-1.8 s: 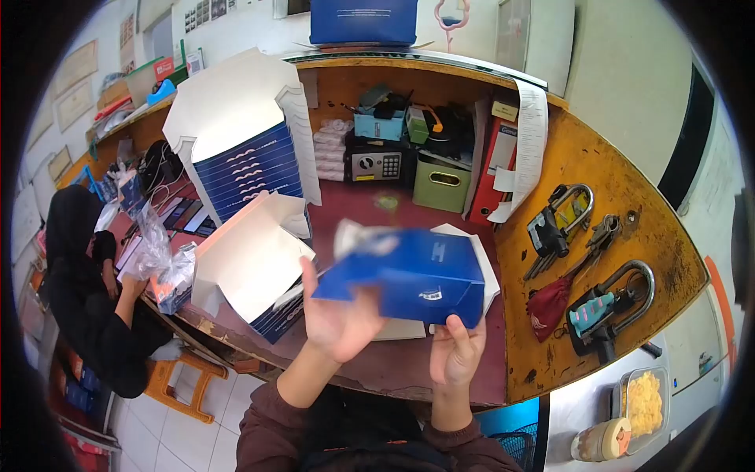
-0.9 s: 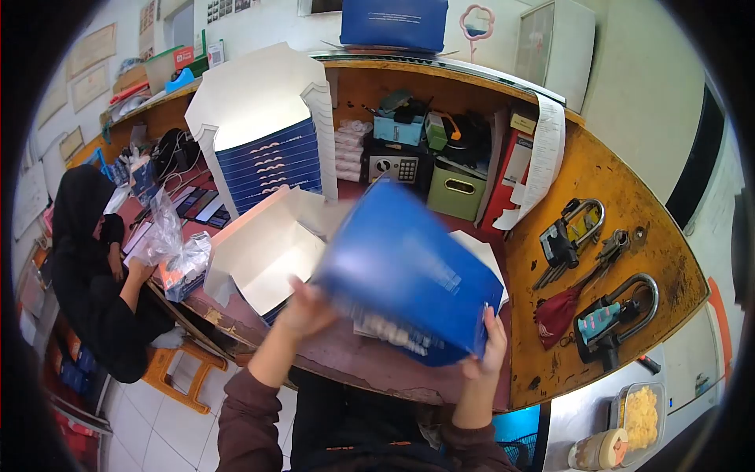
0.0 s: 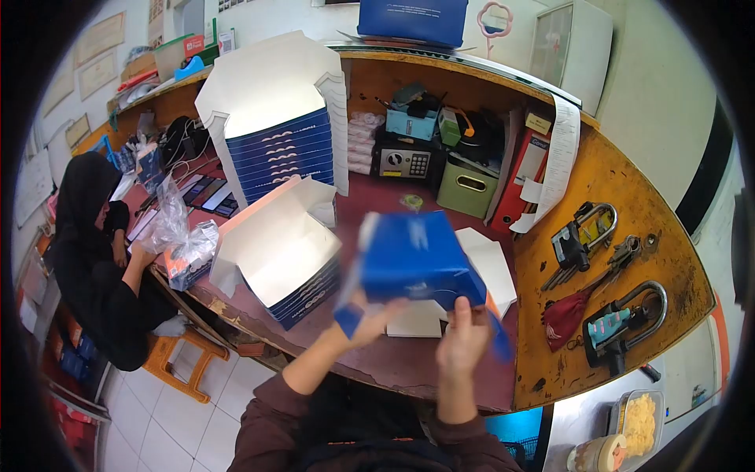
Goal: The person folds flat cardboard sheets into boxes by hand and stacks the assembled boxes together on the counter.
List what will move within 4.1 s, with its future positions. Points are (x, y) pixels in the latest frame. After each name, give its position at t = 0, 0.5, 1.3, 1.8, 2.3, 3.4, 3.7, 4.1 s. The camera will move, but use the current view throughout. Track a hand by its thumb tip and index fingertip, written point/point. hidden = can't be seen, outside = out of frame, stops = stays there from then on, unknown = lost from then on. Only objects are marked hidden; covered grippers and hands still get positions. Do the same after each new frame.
blue and orange cardboard box: (415, 262) (428, 264) (309, 244) (242, 244) (249, 247) (260, 262) (271, 251) (263, 245)
short stack of nested blue boxes: (287, 262) (287, 262) (287, 262) (287, 262) (287, 262) (260, 287) (275, 270) (269, 265)
left hand: (406, 305)/(395, 270) (392, 303)/(395, 293) (300, 276)/(308, 270) (244, 318)/(245, 308) (260, 319)/(264, 315) (258, 304)/(252, 289) (295, 310)/(267, 285) (281, 310)/(257, 301)
right hand: (462, 299)/(466, 289) (447, 297)/(461, 283) (326, 321)/(332, 300) (263, 302)/(255, 298) (267, 308)/(275, 296) (280, 238)/(297, 236) (301, 219)/(316, 221) (303, 199)/(319, 214)

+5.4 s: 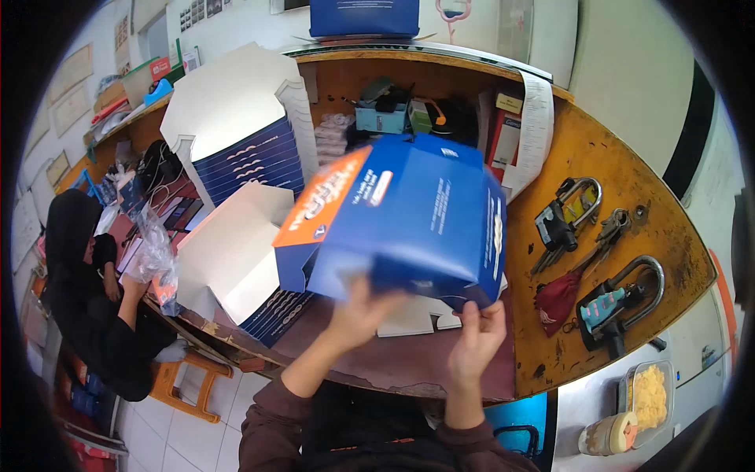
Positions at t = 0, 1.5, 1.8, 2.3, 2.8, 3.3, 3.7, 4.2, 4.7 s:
blue and orange cardboard box: (407, 224) (400, 293) (393, 255) (383, 256) (402, 257) (390, 264) (404, 299) (213, 266) (211, 266)
left hand: (391, 294)/(388, 266) (331, 280)/(336, 257) (362, 331)/(400, 344) (371, 304)/(368, 272) (387, 306)/(370, 277) (376, 309)/(376, 313) (357, 324)/(327, 299) (227, 332)/(217, 316) (233, 335)/(234, 332)
right hand: (467, 304)/(473, 301) (505, 312)/(483, 290) (435, 322)/(443, 297) (467, 295)/(449, 268) (429, 301)/(433, 298) (411, 305)/(423, 282) (389, 308)/(399, 285) (231, 342)/(240, 330) (230, 319)/(241, 314)

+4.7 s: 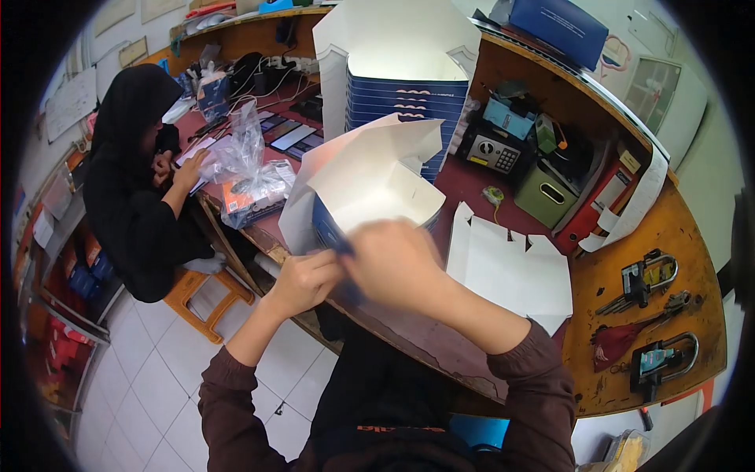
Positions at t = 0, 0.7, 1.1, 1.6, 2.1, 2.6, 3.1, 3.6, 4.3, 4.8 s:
blue and orange cardboard box: (375, 195) (393, 212) (398, 214) (408, 199) (445, 201) stops
blue and orange cardboard box: (513, 269) (513, 269) (513, 269) (513, 269) (517, 274) (523, 277) (567, 221) (536, 257) (588, 286) (548, 307)
short stack of nested blue boxes: (366, 230) (377, 253) (386, 246) (390, 236) (404, 243) stops
left hand: (336, 276)/(341, 273) (332, 259)/(334, 244) (379, 277)/(368, 242) (383, 273)/(367, 259) (501, 304)/(499, 292) (502, 313)/(501, 304) (533, 269)/(533, 246) (544, 310)/(547, 272) (550, 306)/(543, 274) (507, 266)/(504, 247)
right hand: (357, 260)/(370, 258) (354, 250)/(355, 248) (413, 174)/(428, 181) (441, 152)/(436, 169) (565, 297)/(536, 305) (486, 362)/(474, 370) (557, 326)/(559, 310) (575, 325)/(583, 324) (557, 341)/(582, 316) (594, 346)/(592, 314)

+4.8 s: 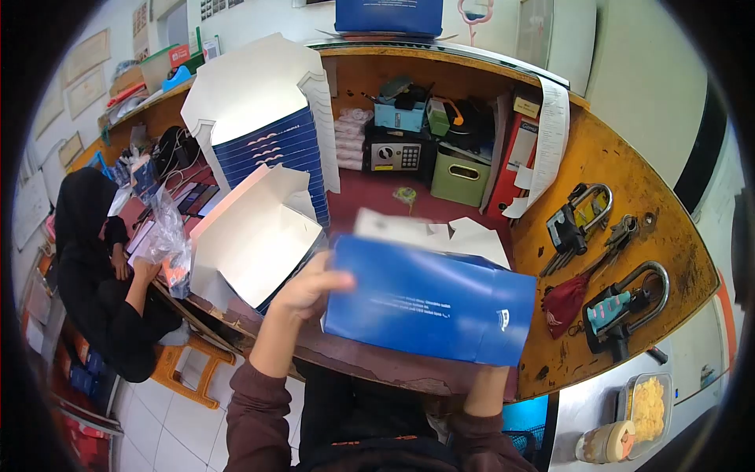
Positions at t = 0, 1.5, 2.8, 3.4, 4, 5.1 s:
blue and orange cardboard box: (427, 297) (400, 250) (204, 241) (206, 241) (206, 251) (215, 141)
short stack of nested blue boxes: (269, 271) (269, 271) hidden (241, 296) (255, 295) (243, 260)
clear plastic bag with boxed food: (175, 251) (175, 251) (175, 251) (175, 251) (175, 251) (168, 220)
left hand: (351, 271)/(366, 251) (379, 289)/(400, 295) (237, 317)/(232, 311) (248, 316)/(252, 311) (244, 306)/(233, 289) (170, 244)/(171, 228)
right hand: (509, 321)/(496, 286) (436, 292)/(440, 275) (238, 317)/(253, 308) (260, 302)/(266, 293) (248, 268)/(265, 265) (331, 162)/(336, 168)

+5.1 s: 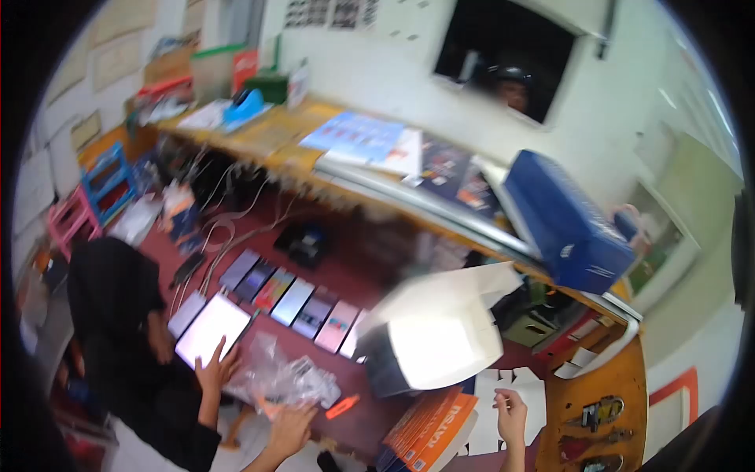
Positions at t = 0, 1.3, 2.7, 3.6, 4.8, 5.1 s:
clear plastic bag with boxed food: (289, 383) (306, 384) (369, 385) (449, 160) hidden hidden
left hand: (314, 426)/(312, 409) (283, 395)/(274, 377) (272, 344)/(256, 324) outside/(660, 453) outside (487, 455)/(490, 437)
right hand: (501, 397)/(498, 394) (500, 409)/(500, 403) (424, 333)/(450, 256) (479, 133)/(489, 158) (527, 433)/(546, 429) (529, 456)/(541, 449)

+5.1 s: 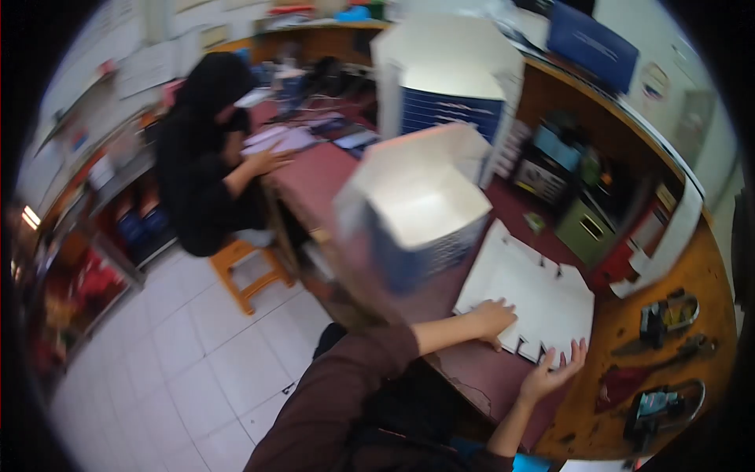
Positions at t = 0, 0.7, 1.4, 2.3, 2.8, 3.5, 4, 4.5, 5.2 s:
blue and orange cardboard box: (525, 297) (568, 265) (525, 317) (477, 352) (564, 309) (530, 266) (523, 299) (541, 237) (420, 176)
left hand: (495, 346)/(508, 318) (541, 318)/(548, 301) (496, 360)/(547, 331) (412, 365)/(474, 300) (539, 393)/(555, 356) (516, 321)/(521, 314) (503, 298)/(500, 324) (486, 284)/(478, 255) (377, 251)/(385, 248)
right hand: (555, 350)/(575, 342) (542, 372)/(541, 360) (575, 413)/(587, 395) (567, 411)/(561, 379) (562, 368)/(587, 352) (554, 332)/(562, 322) (524, 330)/(546, 310) (484, 320)/(500, 304) (403, 241)/(419, 233)

